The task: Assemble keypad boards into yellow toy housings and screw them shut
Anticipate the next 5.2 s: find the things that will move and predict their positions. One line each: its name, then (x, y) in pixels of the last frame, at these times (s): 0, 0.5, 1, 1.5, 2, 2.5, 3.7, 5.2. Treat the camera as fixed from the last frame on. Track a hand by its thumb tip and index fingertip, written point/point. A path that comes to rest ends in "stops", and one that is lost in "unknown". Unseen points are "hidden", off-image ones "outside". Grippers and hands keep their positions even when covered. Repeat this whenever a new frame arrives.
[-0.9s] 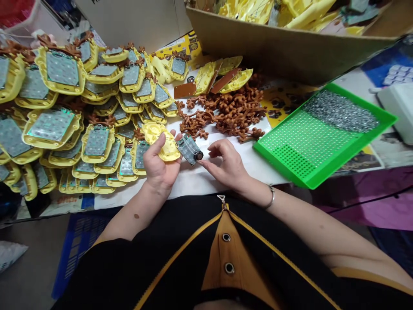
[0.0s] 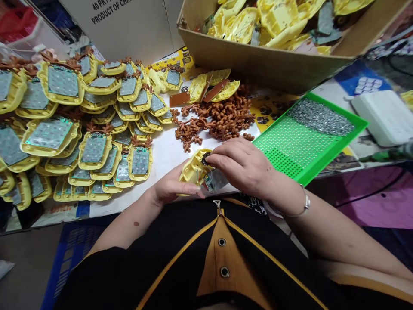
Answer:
yellow toy housing: (194, 171) (194, 169) (197, 176) (188, 174) (190, 181) (190, 179) (193, 181) (191, 176)
grey and brown keypad board with speaker: (215, 180) (210, 174) (204, 182) (207, 166) (213, 155) (210, 143) (204, 153) (193, 177)
left hand: (201, 189)/(212, 163) (183, 159)/(207, 167) (203, 161)/(202, 164) (197, 154)/(196, 157) (202, 161)/(200, 163) (190, 151)/(199, 161) (196, 171)/(199, 162) (193, 171)/(194, 160)
right hand: (215, 166)/(202, 164) (207, 157)/(202, 152) (202, 173)/(196, 155) (220, 168)/(201, 167) (213, 143)/(213, 135) (210, 139)/(217, 140) (207, 150)/(207, 150) (199, 190)/(202, 193)

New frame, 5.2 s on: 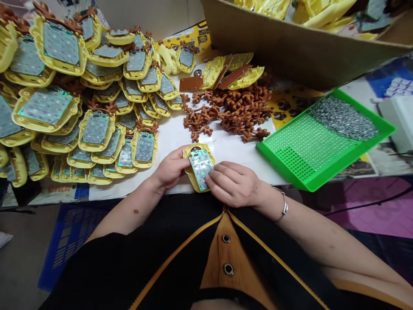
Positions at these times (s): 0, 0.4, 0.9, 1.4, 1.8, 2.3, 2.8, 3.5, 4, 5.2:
yellow toy housing: (199, 167) (199, 166) (199, 166) (196, 167) (200, 167) (209, 166) (209, 162) (214, 164) (263, 172) (261, 166)
grey and brown keypad board with speaker: (201, 168) (201, 168) (200, 168) (197, 170) (201, 168) (209, 167) (209, 164) (214, 166) (263, 174) (260, 168)
left hand: (202, 161)/(203, 150) (202, 160)/(202, 148) (199, 164)/(200, 148) (201, 162)/(203, 152) (206, 164)/(205, 151) (219, 164)/(213, 149) (219, 161)/(215, 150) (227, 164)/(220, 152) (280, 177)/(273, 165) (280, 168)/(267, 157)
right hand: (208, 182)/(210, 186) (206, 183)/(205, 185) (205, 180)/(207, 183) (196, 198)/(198, 173) (197, 185)/(196, 152) (207, 176)/(205, 149) (211, 166)/(206, 146) (223, 169)/(219, 139) unknown

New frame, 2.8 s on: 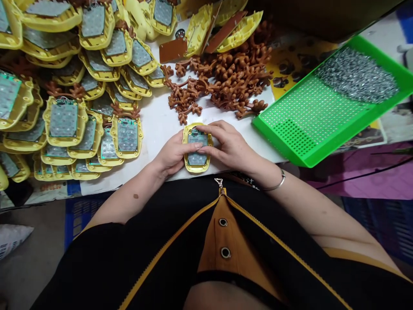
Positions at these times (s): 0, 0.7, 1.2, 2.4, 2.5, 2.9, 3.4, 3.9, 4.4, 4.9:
yellow toy housing: (197, 147) (202, 149) (256, 152) (253, 146) stops
grey and brown keypad board with speaker: (197, 149) (202, 151) (255, 154) (253, 148) stops
left hand: (207, 145)/(203, 133) (215, 147)/(208, 134) (274, 156)/(267, 143) (274, 147)/(261, 135) (273, 147)/(261, 136) (271, 149)/(266, 136) (271, 150)/(268, 137) (268, 152)/(265, 139) (267, 149)/(263, 138) (270, 148)/(263, 138)
right hand: (199, 151)/(193, 129) (211, 154)/(206, 119) unknown

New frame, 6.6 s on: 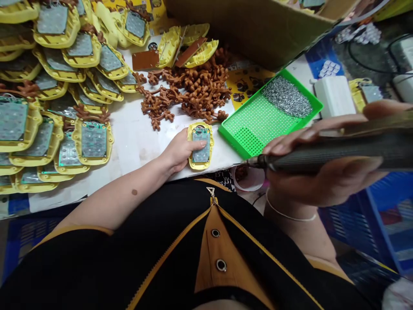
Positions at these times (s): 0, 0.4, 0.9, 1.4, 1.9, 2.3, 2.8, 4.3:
yellow toy housing: (200, 146) (155, 152) (154, 149) (147, 160) (160, 163) (163, 165) (165, 168) (154, 147)
grey and brown keypad board with speaker: (201, 147) (156, 154) (154, 152) (145, 163) (160, 166) (162, 168) (165, 169) (153, 149)
brown plastic antler piece: hidden hidden (174, 133) (171, 142) (172, 133) (165, 139) (171, 143) (158, 120)
left hand: (210, 145)/(207, 133) (164, 147)/(160, 136) (152, 161)/(153, 136) (143, 157)/(151, 140) (168, 163)/(167, 148) (170, 164)/(170, 149) (171, 169)/(174, 156) (159, 141)/(160, 133)

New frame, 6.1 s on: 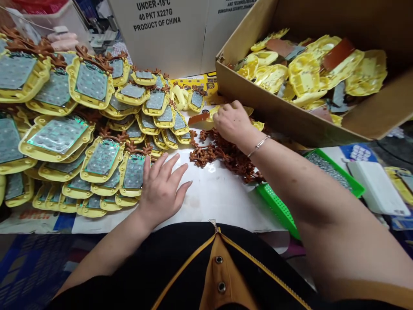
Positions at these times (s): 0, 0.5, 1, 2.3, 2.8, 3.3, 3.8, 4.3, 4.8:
yellow toy housing: (213, 116) (225, 127) (185, 162) (189, 208) (190, 201) (199, 200) (209, 199) (206, 202) (211, 202)
grey and brown keypad board with speaker: (199, 118) (205, 139) (216, 173) (252, 178) (250, 189) (234, 236) (235, 228) (231, 215) hidden
left hand: (187, 183)/(189, 168) (210, 183)/(199, 151) (213, 187)/(198, 147) (210, 225)/(204, 186) (196, 210)/(195, 153) unknown
right hand: (215, 120)/(213, 124) (234, 113)/(241, 123) (240, 170)/(239, 163) (262, 215)/(295, 188) (273, 251)/(277, 220) (271, 235)/(271, 206) (234, 206)/(232, 201) (235, 206)/(233, 199) (229, 199)/(228, 196)

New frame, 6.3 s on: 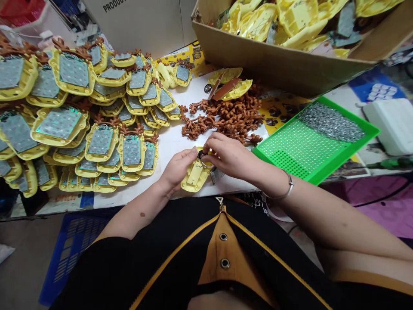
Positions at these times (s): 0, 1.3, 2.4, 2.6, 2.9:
grey and brown keypad board with speaker: (214, 175) (222, 157) (222, 140) stops
left hand: (202, 146)/(203, 156) (193, 139)/(198, 152) (212, 161)/(207, 157) (213, 164)/(207, 159) (213, 164)/(209, 160)
right hand: (204, 156)/(204, 155) (224, 162)/(220, 160) (217, 140)/(227, 137) (218, 139)/(227, 135) (217, 138)/(224, 120)

